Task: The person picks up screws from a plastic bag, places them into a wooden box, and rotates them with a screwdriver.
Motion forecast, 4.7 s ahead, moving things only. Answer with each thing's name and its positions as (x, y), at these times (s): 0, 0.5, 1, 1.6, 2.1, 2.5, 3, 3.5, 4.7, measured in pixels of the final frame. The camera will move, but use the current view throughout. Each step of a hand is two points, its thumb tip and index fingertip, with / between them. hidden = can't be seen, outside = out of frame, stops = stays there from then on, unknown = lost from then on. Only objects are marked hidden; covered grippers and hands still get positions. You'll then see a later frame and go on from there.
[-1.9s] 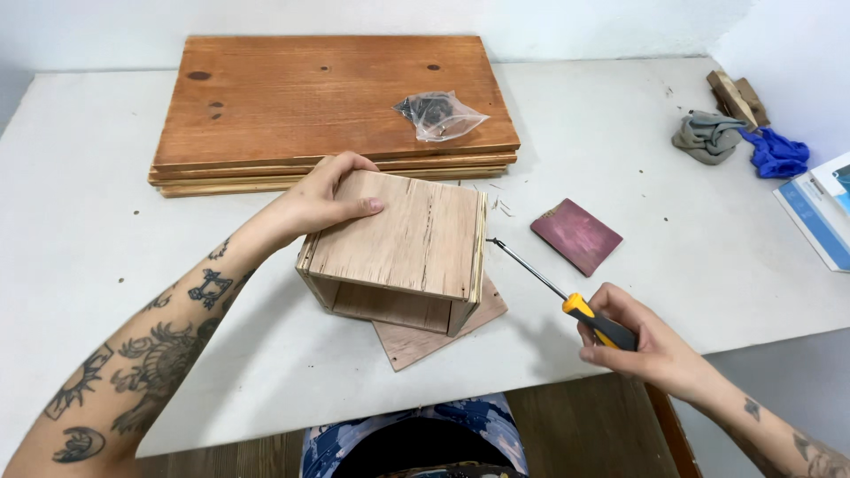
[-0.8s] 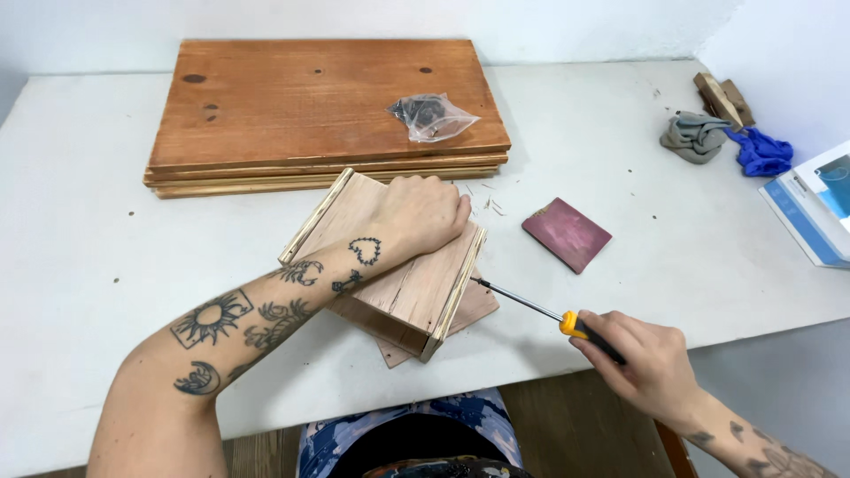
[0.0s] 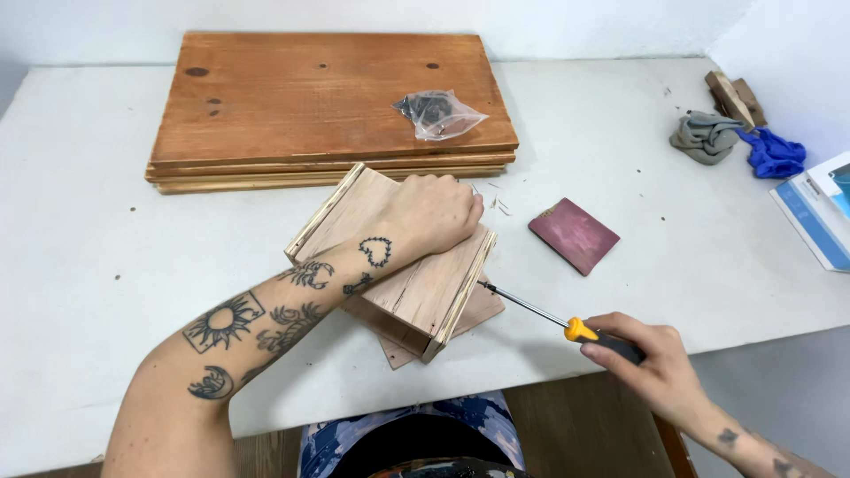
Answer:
yellow and black screwdriver: (576, 329) (577, 330) (604, 340) (587, 333) (587, 326) (587, 322) (583, 328) (573, 334) (584, 319)
left hand: (476, 195)/(453, 217) (475, 194)/(453, 215) (478, 195)/(454, 213) (478, 195)/(454, 215) (477, 194)/(454, 216) (479, 195)/(458, 216) (476, 195)/(455, 216) (478, 194)/(458, 214) (406, 180)/(383, 146)
right hand: (592, 342)/(591, 329) (599, 335)/(603, 330) (609, 342)/(616, 335) (592, 336)/(598, 326) (603, 331)/(604, 329) (590, 332)/(601, 321) (600, 346)/(608, 329) (588, 336)/(589, 348) (597, 339)/(605, 316)

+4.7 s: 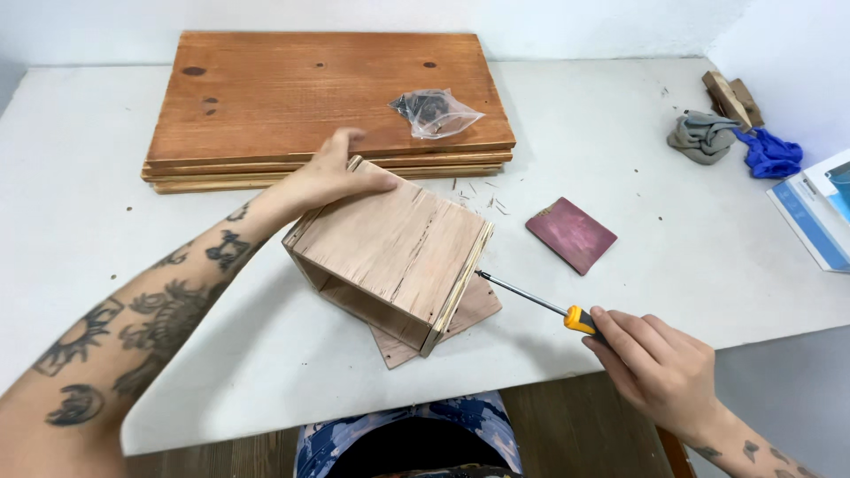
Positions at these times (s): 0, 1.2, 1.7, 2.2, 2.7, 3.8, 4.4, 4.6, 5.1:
small plywood box: (389, 254) (389, 258) (391, 257) (390, 253) (384, 260) (390, 258) (421, 246) (417, 249) (393, 269)
yellow and black screwdriver: (575, 317) (570, 335) (571, 324) (582, 306) (585, 312) (589, 314) (586, 276) (586, 283) (583, 311)
black screw: (481, 274) (479, 276) (481, 273) (488, 270) (504, 273) (512, 265) (514, 224) (512, 229) (495, 271)
left hand: (397, 179)/(375, 145) (375, 218)/(377, 210) (373, 229)/(377, 213) (373, 227)/(377, 212) (373, 235)/(380, 219) (378, 232)/(383, 216) (423, 202)/(402, 134) (445, 196)/(409, 194) (364, 192)/(379, 185)
right hand: (589, 338)/(596, 314) (596, 347)/(587, 339) (588, 337)/(581, 322) (591, 320)/(602, 305) (587, 332)/(595, 313) (599, 322)/(603, 320) (600, 283)/(597, 292) (600, 294)/(601, 304) (593, 332)/(594, 317)

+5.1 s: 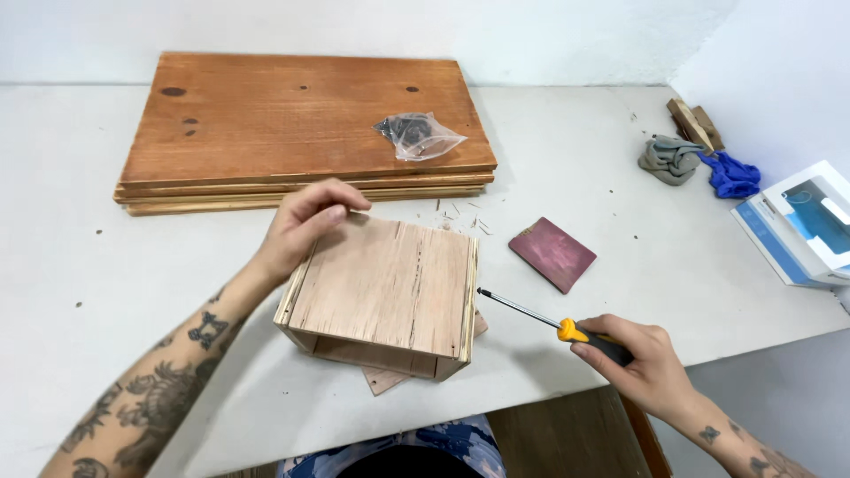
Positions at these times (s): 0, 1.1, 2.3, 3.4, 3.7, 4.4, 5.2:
small plywood box: (380, 292) (380, 302) (377, 304) (374, 305) (372, 305) (399, 279) (393, 300)
yellow and black screwdriver: (568, 331) (580, 344) (576, 355) (568, 362) (571, 363) (584, 315) (586, 369)
black screw: (481, 291) (482, 318) (480, 317) (475, 325) (474, 327) (493, 268) (488, 329)
left hand: (350, 214)/(365, 207) (354, 250)/(362, 270) (355, 264)/(362, 271) (359, 273)/(364, 269) (356, 272)/(361, 269) (375, 257)/(379, 247) (384, 273)/(385, 249)
right hand: (579, 351)/(580, 336) (584, 362)/(597, 339) (584, 382)/(596, 362) (578, 367)/(585, 389) (587, 386)/(592, 360) (596, 331)/(604, 321) (591, 379)/(602, 366)

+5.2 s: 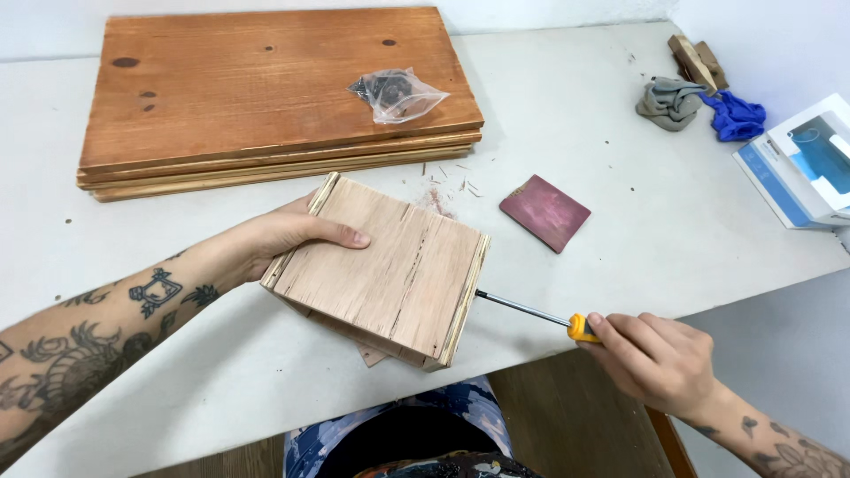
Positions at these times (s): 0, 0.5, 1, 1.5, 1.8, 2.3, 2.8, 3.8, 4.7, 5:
yellow and black screwdriver: (579, 328) (574, 334) (579, 334) (573, 331) (570, 334) (569, 332) (568, 337) (465, 348) (493, 240) (518, 298)
left hand: (364, 243)/(366, 217) (364, 245)/(363, 215) (360, 242)/(359, 213) (362, 244)/(361, 216) (361, 243)/(361, 216) (356, 240)/(362, 225) (357, 242)/(363, 226) (313, 227)/(321, 213) (306, 218)/(305, 186) (291, 365)/(280, 242)
right hand: (585, 337)/(596, 324) (588, 337)/(588, 351) (604, 337)/(602, 340) (584, 351)/(588, 346) (583, 344)/(596, 355) (570, 344)/(594, 325) (575, 352)/(572, 354) (438, 342)/(460, 318) (469, 261)/(474, 256) (479, 330)/(489, 303)

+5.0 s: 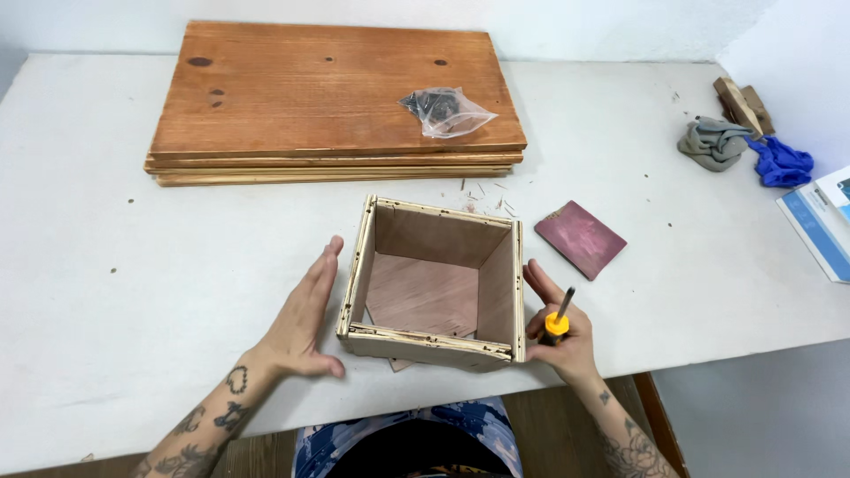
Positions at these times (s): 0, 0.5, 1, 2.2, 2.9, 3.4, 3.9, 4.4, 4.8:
small plywood box: (433, 281) (442, 299) (416, 252) (408, 244) (390, 275) stops
yellow and black screwdriver: (556, 324) (559, 293) (541, 256) (588, 325) (598, 343) (594, 350) (577, 363) (599, 339) (581, 358)
black screw: hidden hidden hidden (501, 271) (493, 307) (487, 311) (484, 313) (490, 301) (489, 300)
left hand: (337, 363)/(337, 245) (373, 328)/(339, 227) (353, 234)/(353, 156) (345, 206)/(373, 155) (338, 220)/(364, 189) (382, 223)/(377, 183) (387, 231)/(365, 192) (385, 226)/(365, 195) (386, 227)/(357, 199)
right hand: (515, 351)/(525, 326) (542, 308)/(540, 317) (539, 249)/(525, 287) (591, 337)/(594, 307) (610, 340)/(608, 320) (612, 348)/(613, 350) (577, 382)/(590, 376) (614, 347)/(611, 332) (591, 358)/(582, 382)

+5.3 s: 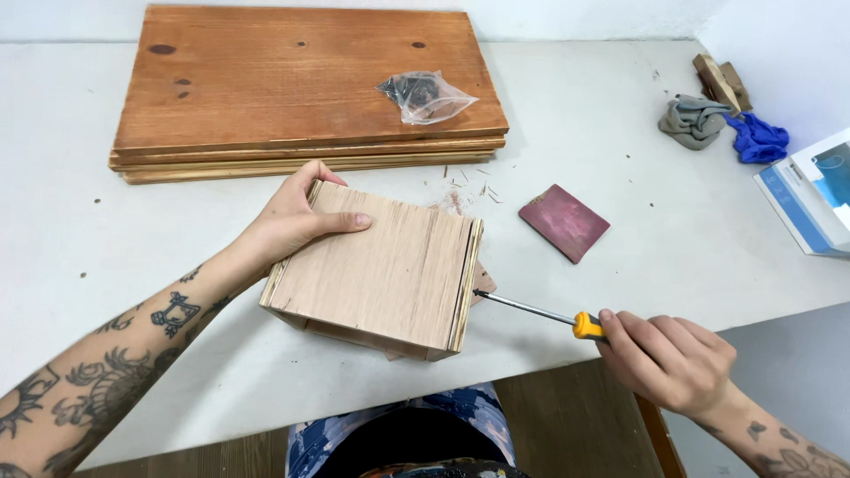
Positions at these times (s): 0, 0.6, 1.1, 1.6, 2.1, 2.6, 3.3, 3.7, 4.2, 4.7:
yellow and black screwdriver: (586, 325) (576, 328) (572, 343) (572, 340) (582, 332) (589, 334) (566, 332) (560, 332) (572, 336) (578, 338)
right hand: (603, 331)/(608, 319) (594, 350)/(606, 331) (591, 357)/(586, 349) (587, 354)/(584, 346) (608, 341)/(610, 336) (599, 344)/(615, 339) (576, 343)/(591, 333) (572, 346)/(571, 338) (579, 341)/(586, 358) (581, 352)/(599, 343)

